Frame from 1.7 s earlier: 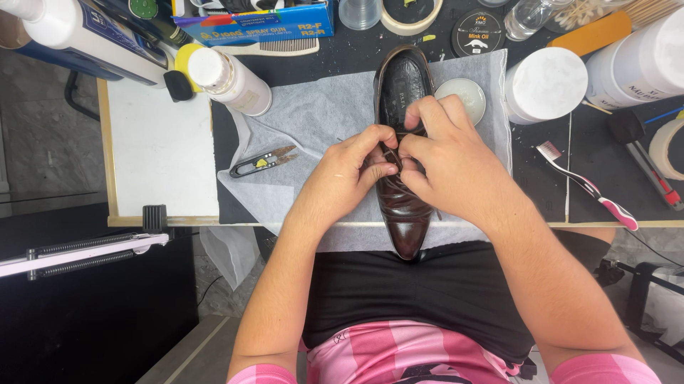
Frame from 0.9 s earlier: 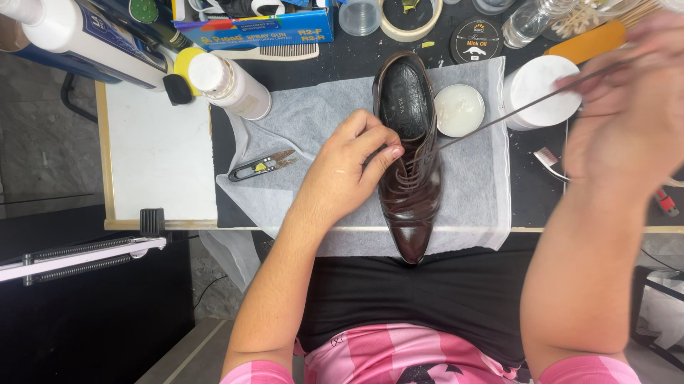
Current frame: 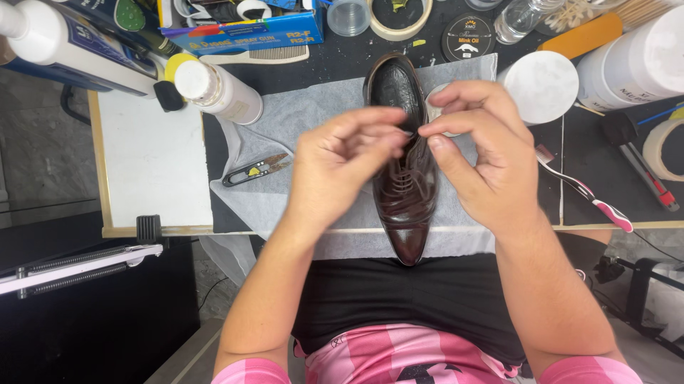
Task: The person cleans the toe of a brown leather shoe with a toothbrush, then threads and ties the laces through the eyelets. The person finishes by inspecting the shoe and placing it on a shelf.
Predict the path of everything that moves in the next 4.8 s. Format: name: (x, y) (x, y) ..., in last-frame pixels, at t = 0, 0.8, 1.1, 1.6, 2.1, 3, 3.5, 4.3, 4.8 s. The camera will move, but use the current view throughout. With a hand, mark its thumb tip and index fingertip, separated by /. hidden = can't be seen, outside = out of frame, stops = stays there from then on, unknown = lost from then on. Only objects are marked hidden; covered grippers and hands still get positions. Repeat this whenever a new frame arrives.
left hand: (394, 137)/(397, 112) (406, 149)/(409, 131) (405, 152)/(402, 134) (400, 141)/(397, 137) (393, 137)/(390, 136) (386, 143)/(390, 140) (387, 194)/(388, 180) (385, 184)/(371, 169) (390, 170)/(384, 150)
right hand: (432, 138)/(430, 130) (422, 160)/(422, 142) (420, 164)/(418, 144) (411, 169)/(420, 161) (456, 166)/(458, 166) (626, 177)/(646, 173) (426, 205)/(436, 179) (409, 172)/(403, 154) (407, 174)/(402, 158)

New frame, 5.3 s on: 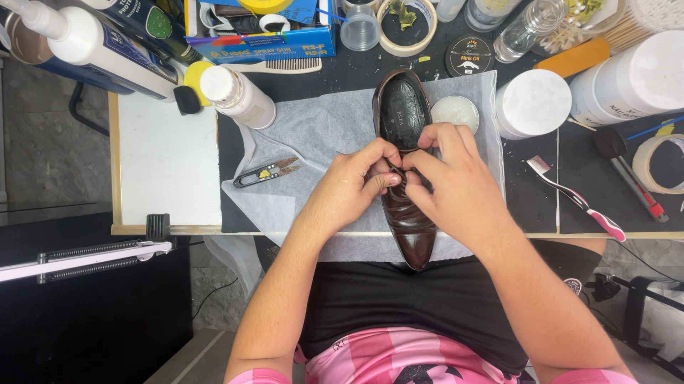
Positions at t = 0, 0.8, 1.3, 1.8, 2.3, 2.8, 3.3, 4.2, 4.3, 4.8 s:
brown leather shoe: (405, 173) (406, 170) (409, 170) (413, 170) (419, 175) (414, 181) (418, 185) (418, 185) (417, 177) (414, 172)
brown shoelace: (402, 176) (407, 176) (410, 176) (415, 173) (418, 170) (420, 171) (421, 165) (419, 172) (418, 179) (410, 178)
left hand: (401, 179)/(397, 163) (395, 167)/(396, 160) (401, 163)/(403, 153) (399, 147)/(401, 134) (415, 151)/(411, 150) (421, 148)/(401, 133) (414, 153)/(400, 151) (417, 149)/(408, 157) (417, 148)/(414, 152) (401, 142)/(411, 146)
right hand: (408, 180)/(408, 165) (483, 124)/(475, 114) (566, 89)/(560, 91) (440, 150)/(436, 137) (428, 174)/(427, 148) (424, 172)/(436, 152) (421, 174)/(431, 158) (431, 162)/(436, 158) (459, 155)/(463, 154) (572, 153)/(556, 163)

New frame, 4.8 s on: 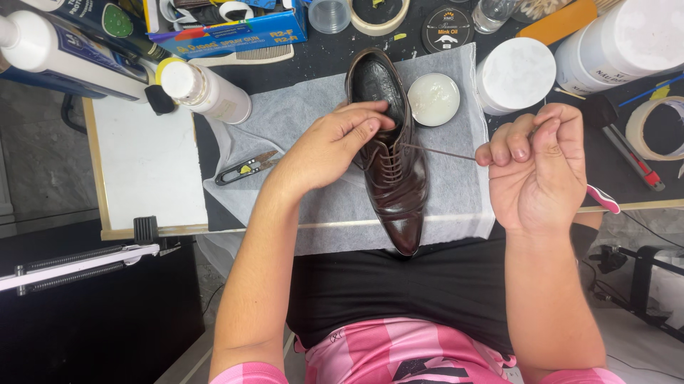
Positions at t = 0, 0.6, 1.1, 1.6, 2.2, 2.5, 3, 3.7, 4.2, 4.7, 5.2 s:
brown leather shoe: (391, 156) (390, 157) (389, 158) (389, 158) (389, 158) (392, 155) (399, 156) (403, 148) (382, 187) (356, 229) (355, 213)
brown shoelace: (392, 162) (394, 161) (395, 161) (392, 163) (392, 161) (394, 157) (391, 170) (397, 164) (368, 202) (332, 215) (342, 206)
left hand: (379, 125)/(392, 128) (384, 129)/(387, 136) (352, 176)/(352, 166) (335, 121)/(342, 131) (395, 51)/(391, 37) (370, 101)/(387, 87) (442, 121)/(394, 123) (436, 108)/(394, 124) (369, 160)/(378, 161) (254, 180)/(354, 183) (273, 176)/(362, 166)
right hand: (557, 126)/(541, 137) (570, 130)/(561, 141) (478, 145)/(479, 137) (443, 142)/(444, 137) (410, 76)/(403, 61) (410, 119)/(397, 106) (388, 261)/(399, 210) (425, 257)/(410, 218) (406, 305)/(385, 276) (415, 252)/(386, 174) (420, 283)/(387, 229)

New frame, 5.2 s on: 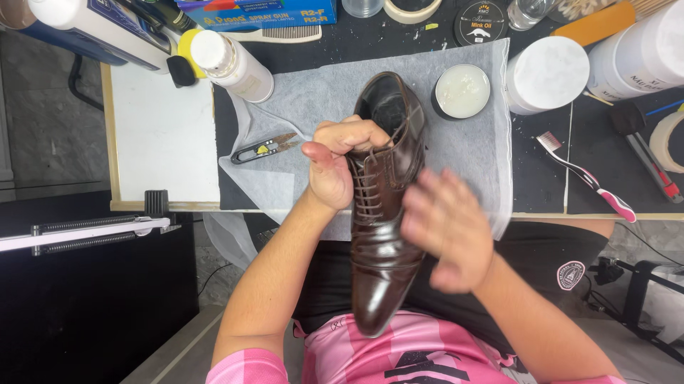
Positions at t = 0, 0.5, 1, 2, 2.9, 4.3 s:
brown leather shoe: (385, 197) (387, 195) (404, 127) (421, 189) (421, 194) (417, 156)
brown shoelace: (367, 192) (360, 196) (367, 141) (400, 231) (392, 226) (420, 126)
left hand: (304, 154)/(386, 155) (293, 182)/(383, 166) (466, 243)/(465, 167) (405, 223)/(398, 190) (383, 177)/(395, 163) (298, 144)/(306, 117)
right hand: (438, 276)/(408, 219) (447, 239)/(466, 165) (463, 178)/(401, 161) (477, 193)/(425, 184) (482, 197)/(428, 180) (534, 197)/(506, 146)

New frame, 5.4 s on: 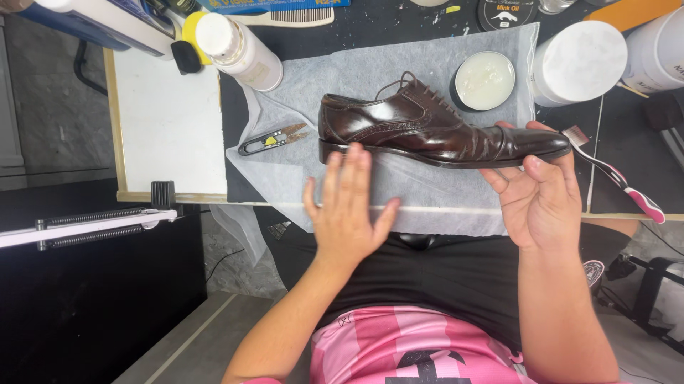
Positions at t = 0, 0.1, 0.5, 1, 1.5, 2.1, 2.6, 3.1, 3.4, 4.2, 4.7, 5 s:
brown leather shoe: (433, 133) (433, 132) (425, 134) (432, 162) (435, 160) (419, 156) (423, 148) (448, 136) (455, 134) (460, 109) (469, 115) (482, 126)
brown shoelace: (433, 96) (434, 95) (419, 97) (433, 143) (440, 164) (430, 160) (429, 136) (459, 100) (465, 96) (434, 72) (437, 88) (498, 139)
left hand: (392, 195)/(358, 152) (383, 190)/(337, 148) (439, 195)/(415, 157) (311, 178)/(312, 138) (362, 183)/(351, 136) (305, 136)/(313, 121) (267, 114)/(323, 111) (349, 168)/(371, 141) (392, 202)/(390, 165) (380, 193)/(380, 155) (375, 228)/(371, 157) (392, 222)/(362, 152)
right hand: (531, 161)/(535, 126) (530, 161)/(534, 127) (525, 162)/(530, 123) (518, 191)/(537, 141) (415, 199)/(452, 135) (426, 196)/(430, 130) (479, 185)/(514, 104) (548, 144)/(560, 112) (535, 139)/(602, 88) (370, 272)/(364, 210) (624, 182)/(554, 72) (590, 180)/(514, 93)

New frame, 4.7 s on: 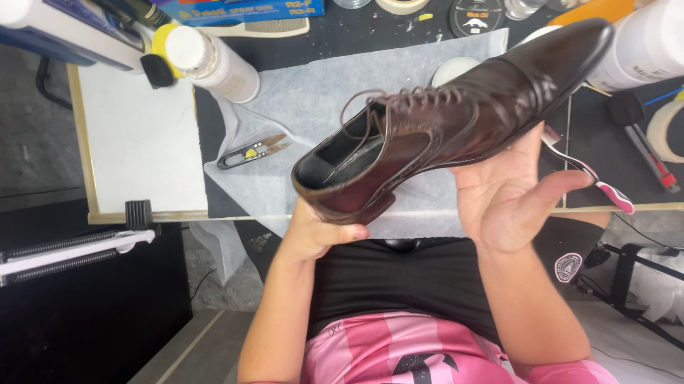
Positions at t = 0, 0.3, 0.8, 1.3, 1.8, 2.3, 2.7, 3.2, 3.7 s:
brown leather shoe: (449, 123) (462, 132) (512, 150) (456, 192) (439, 221) (447, 206) (588, 167) (545, 141) (560, 142)
brown shoelace: (417, 98) (478, 144) (562, 140) (466, 185) (428, 193) (430, 169) (609, 113) (561, 96) (579, 95)
left hand: (364, 236)/(357, 166) (381, 229)/(348, 162) (390, 244)/(389, 226) (331, 126)/(433, 102) (310, 148)/(388, 131) (339, 124)/(403, 103) (404, 98)/(475, 68) (657, 313)/(671, 190) (563, 264)/(566, 181)
right hand: (595, 183)/(525, 79) (566, 179)/(490, 99) (616, 131)/(495, 97) (563, 130)/(457, 121) (589, 136)/(451, 150) outside/(520, 170) (657, 255)/(635, 195) (641, 222)/(597, 183) (654, 218)/(624, 167)

